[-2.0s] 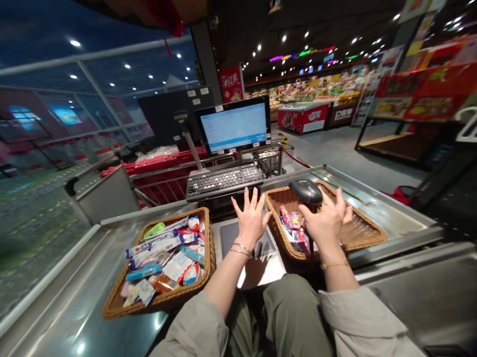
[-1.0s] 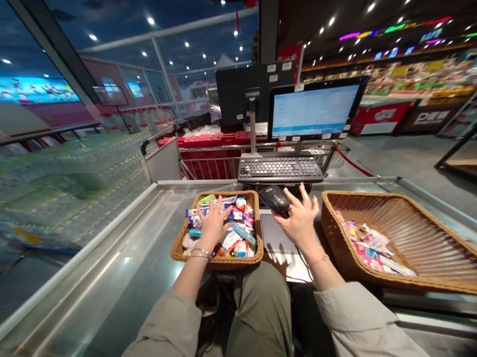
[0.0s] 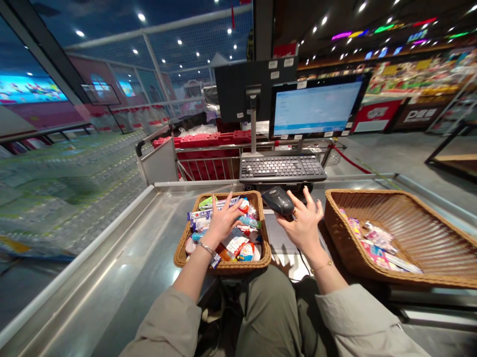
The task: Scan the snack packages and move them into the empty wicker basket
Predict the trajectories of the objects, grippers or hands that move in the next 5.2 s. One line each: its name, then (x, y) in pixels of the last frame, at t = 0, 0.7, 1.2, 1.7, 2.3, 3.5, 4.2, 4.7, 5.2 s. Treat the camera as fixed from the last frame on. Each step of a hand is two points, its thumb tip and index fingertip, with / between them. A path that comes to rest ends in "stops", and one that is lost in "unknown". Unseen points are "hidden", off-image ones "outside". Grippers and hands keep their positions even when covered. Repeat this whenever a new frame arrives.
black barcode scanner: (278, 201) (267, 209) (268, 208) (271, 209) (281, 207) (418, 203) (446, 215) (407, 204) (339, 195)
long teal candy tube: (247, 222) (244, 198) (247, 195) (249, 195) (258, 193) (354, 210) (392, 248) stops
left hand: (241, 221)/(243, 217) (239, 203)/(238, 200) (242, 201)/(240, 199) (244, 200)/(243, 198) (251, 197)/(251, 195) (339, 208)/(340, 203) (349, 214)/(364, 206) (316, 217)/(321, 203) (263, 215)/(265, 200)
right hand: (277, 212)/(280, 209) (268, 219)/(270, 217) (269, 218)/(271, 216) (273, 219)/(275, 219) (283, 218)/(284, 216) (402, 212)/(409, 212) (427, 221)/(435, 226) (394, 211)/(398, 214) (334, 206)/(338, 203)

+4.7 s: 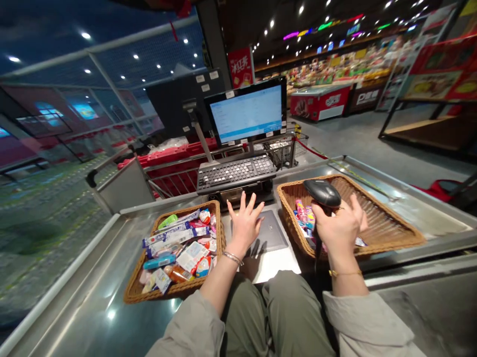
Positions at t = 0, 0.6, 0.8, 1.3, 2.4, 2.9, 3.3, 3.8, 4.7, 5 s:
black barcode scanner: (322, 193) (272, 195) (263, 199) (253, 203) (252, 206) (251, 206) (239, 212) (235, 217) (232, 221) (228, 226)
white and orange chocolate egg: (203, 267) (203, 267) (203, 267) (203, 267) (200, 266) (197, 263) (200, 228) (203, 235) (204, 223) (207, 220)
left hand: (262, 218)/(265, 204) (215, 227)/(215, 212) (201, 234)/(201, 219) (198, 258)/(197, 241) (207, 271)/(203, 260) (201, 269)/(201, 255) (200, 237)/(200, 223) (205, 240)/(205, 228) (200, 232)/(203, 220) (205, 227)/(206, 216)
right hand: (312, 202)/(319, 202) (268, 207)/(274, 203) (259, 211)/(265, 205) (251, 215)/(256, 212) (250, 218)/(256, 215) (249, 218)/(253, 214) (241, 225)/(244, 219) (238, 229)/(240, 226) (237, 231)/(238, 229) (235, 236)/(234, 233)

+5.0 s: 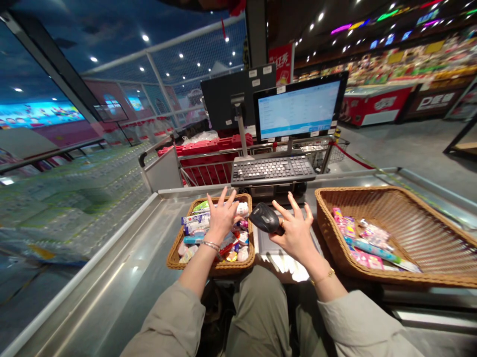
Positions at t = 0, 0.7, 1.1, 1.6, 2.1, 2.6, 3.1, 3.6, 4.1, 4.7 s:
black barcode scanner: (265, 218) (265, 222) (269, 218) (310, 203) (384, 203) (425, 211) (398, 207) (348, 199) (303, 202) (292, 203)
white and orange chocolate egg: (242, 209) (246, 208) (249, 206) (277, 200) (316, 207) (348, 215) (354, 231) stops
left hand: (239, 216)/(241, 205) (244, 213)/(245, 203) (247, 212)/(248, 201) (280, 210)/(279, 194) (321, 216)/(324, 198) (347, 217)/(363, 202) (323, 217)/(328, 203) (279, 217)/(281, 202) (237, 225)/(237, 211) (231, 244)/(221, 235)
right hand: (273, 229)/(272, 226) (273, 231)/(269, 227) (276, 228)/(275, 225) (309, 216)/(311, 210) (371, 215)/(379, 213) (406, 221)/(417, 224) (384, 217)/(393, 221) (340, 210)/(347, 211) (299, 214)/(304, 211) (290, 215)/(294, 215)

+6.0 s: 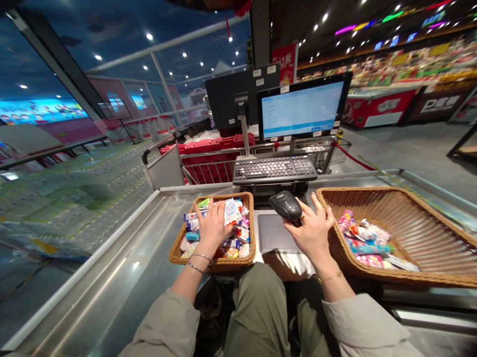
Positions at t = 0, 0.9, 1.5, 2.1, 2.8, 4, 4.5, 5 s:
black barcode scanner: (285, 206) (271, 215) (271, 216) (275, 213) (317, 202) (427, 213) (396, 208) (338, 201)
flat white and red snack packet: (232, 211) (243, 198) (245, 197) (247, 195) (271, 192) (355, 208) (348, 232) (348, 232)
left hand: (230, 222)/(227, 203) (244, 209)/(236, 188) (246, 208)/(237, 187) (247, 206)/(239, 184) (271, 204)/(265, 179) (339, 213)/(355, 195) (315, 217)/(316, 194) (265, 221)/(264, 200)
right hand: (285, 218)/(288, 211) (276, 226)/(276, 224) (276, 227)/(276, 224) (280, 223)/(279, 220) (313, 215)/(318, 211) (405, 225)/(420, 227) (380, 219)/(392, 220) (330, 213)/(340, 207)

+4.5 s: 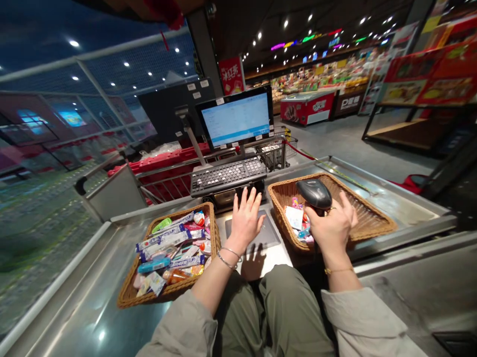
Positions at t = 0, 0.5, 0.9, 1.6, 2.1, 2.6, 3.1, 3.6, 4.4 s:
black barcode scanner: (314, 193) (276, 197) (252, 203) (233, 212) (233, 211) (230, 215) (225, 222) (224, 224) (228, 220)
bright blue snack pack: (154, 265) (154, 265) (154, 265) (145, 272) (161, 257) (188, 229) (200, 219) (203, 216) (208, 213)
left hand: (263, 215)/(260, 195) (223, 230)/(217, 210) (192, 243)/(187, 223) (149, 272)/(156, 258) (158, 261)/(161, 256) (184, 235)/(185, 232) (197, 225)/(198, 222) (200, 222)/(202, 219) (205, 218)/(207, 216)
right hand: (306, 205)/(314, 203) (271, 210)/(278, 202) (248, 216)/(255, 208) (232, 224)/(237, 215) (232, 224)/(236, 216) (233, 226)/(232, 219) (231, 233)/(231, 230) (231, 234)/(231, 231) (235, 231)/(232, 226)

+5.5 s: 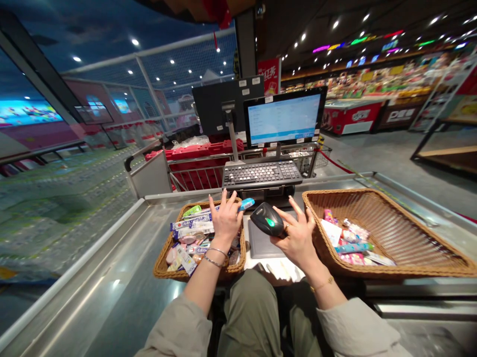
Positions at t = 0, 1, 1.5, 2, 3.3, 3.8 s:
black barcode scanner: (268, 219) (333, 206) (385, 207) (395, 209) (275, 205) (259, 209)
bright blue snack pack: (247, 204) (290, 209) (321, 217) (353, 245) stops
left hand: (242, 209)/(243, 206) (286, 211)/(289, 208) (318, 216)/(324, 214) (316, 221)/(327, 210) (198, 235)/(200, 222) (190, 240)/(188, 239)
right hand: (274, 231)/(272, 225) (326, 218)/(332, 213) (369, 219)/(379, 223) (375, 220)/(386, 221) (270, 217)/(277, 213) (257, 221)/(262, 215)

